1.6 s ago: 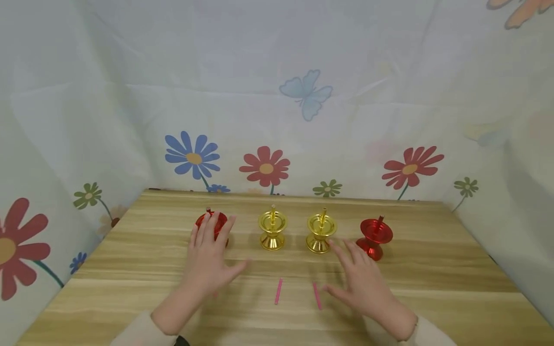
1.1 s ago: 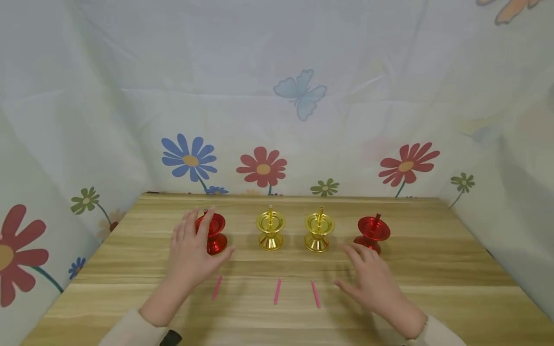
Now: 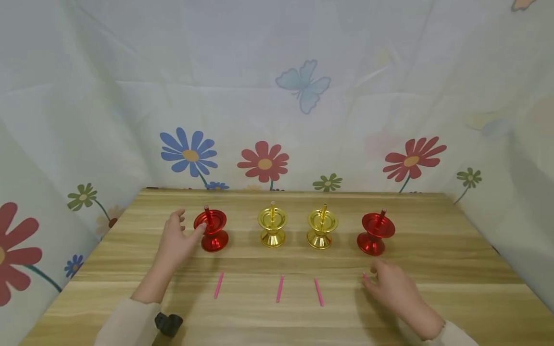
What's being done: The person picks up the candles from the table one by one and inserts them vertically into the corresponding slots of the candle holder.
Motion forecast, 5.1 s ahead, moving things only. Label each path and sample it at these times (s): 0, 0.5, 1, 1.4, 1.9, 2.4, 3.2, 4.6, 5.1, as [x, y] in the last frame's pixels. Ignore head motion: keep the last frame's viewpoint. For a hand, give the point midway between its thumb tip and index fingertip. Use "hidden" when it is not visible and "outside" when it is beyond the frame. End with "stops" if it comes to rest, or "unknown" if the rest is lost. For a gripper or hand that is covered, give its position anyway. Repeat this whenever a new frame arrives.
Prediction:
thin pink candle: hidden [365, 279] [367, 279] [367, 281] [361, 271] [327, 250] [267, 229] [207, 200] [206, 200]
right hand: [359, 274] [361, 279] [365, 282] [367, 285] [354, 273] [319, 252] [260, 234] [202, 197] [202, 199]

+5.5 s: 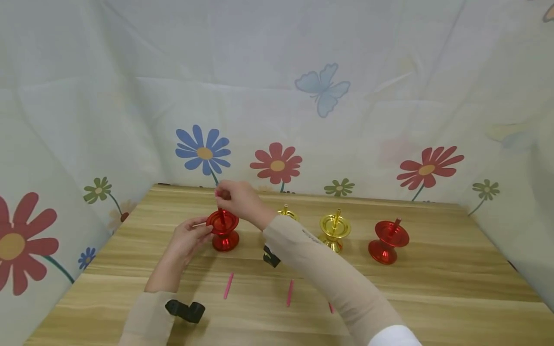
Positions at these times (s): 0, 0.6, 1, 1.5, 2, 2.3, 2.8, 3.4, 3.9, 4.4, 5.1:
left hand: [207, 220] [206, 221] [207, 221] [203, 218] [192, 211] [197, 208] [217, 212] [243, 213] [253, 214] [261, 217] [267, 221]
right hand: [214, 198] [213, 201] [215, 200] [226, 203] [240, 204] [246, 204] [262, 208] [276, 221] [294, 235] [310, 256] [327, 289]

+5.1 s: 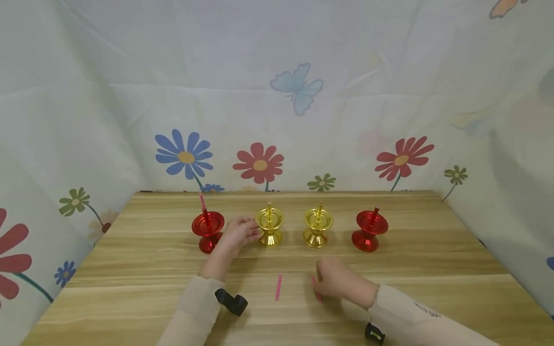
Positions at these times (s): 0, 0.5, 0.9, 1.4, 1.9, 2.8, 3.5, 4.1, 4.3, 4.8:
thin pink candle: [317, 287] [313, 281] [312, 279] [300, 229] [284, 207] [271, 198] stops
right hand: [313, 281] [313, 281] [309, 276] [294, 233] [278, 210] [266, 194] stops

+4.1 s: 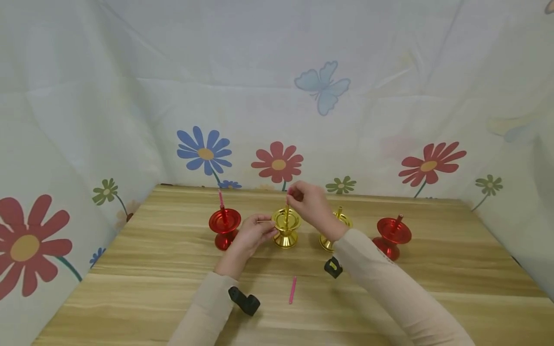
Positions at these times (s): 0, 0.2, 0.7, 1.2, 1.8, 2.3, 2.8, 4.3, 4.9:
thin pink candle: [293, 290] [293, 290] [293, 290] [293, 290] [293, 290] [293, 290] [293, 290] [298, 281] [299, 278]
left hand: [269, 219] [269, 219] [269, 221] [270, 226] [276, 239] [283, 250] [288, 265] [287, 283] [288, 282]
right hand: [282, 196] [282, 196] [282, 198] [296, 205] [320, 210] [336, 214] [345, 216] [340, 222] [340, 222]

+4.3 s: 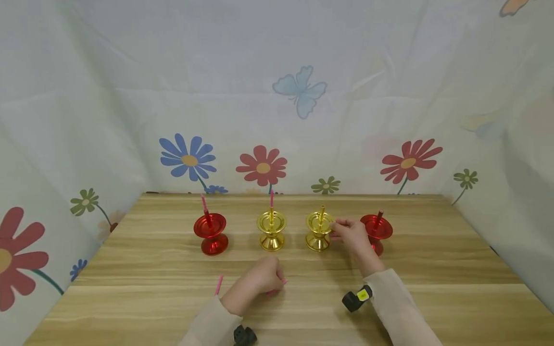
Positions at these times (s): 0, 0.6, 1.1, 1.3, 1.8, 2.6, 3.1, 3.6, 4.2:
thin pink candle: [284, 282] [285, 279] [285, 273] [284, 271] [293, 260] [301, 233] [304, 223] [316, 205] [322, 199]
left hand: [273, 285] [274, 283] [277, 279] [279, 276] [290, 265] [298, 234] [301, 216] [311, 198] [317, 192]

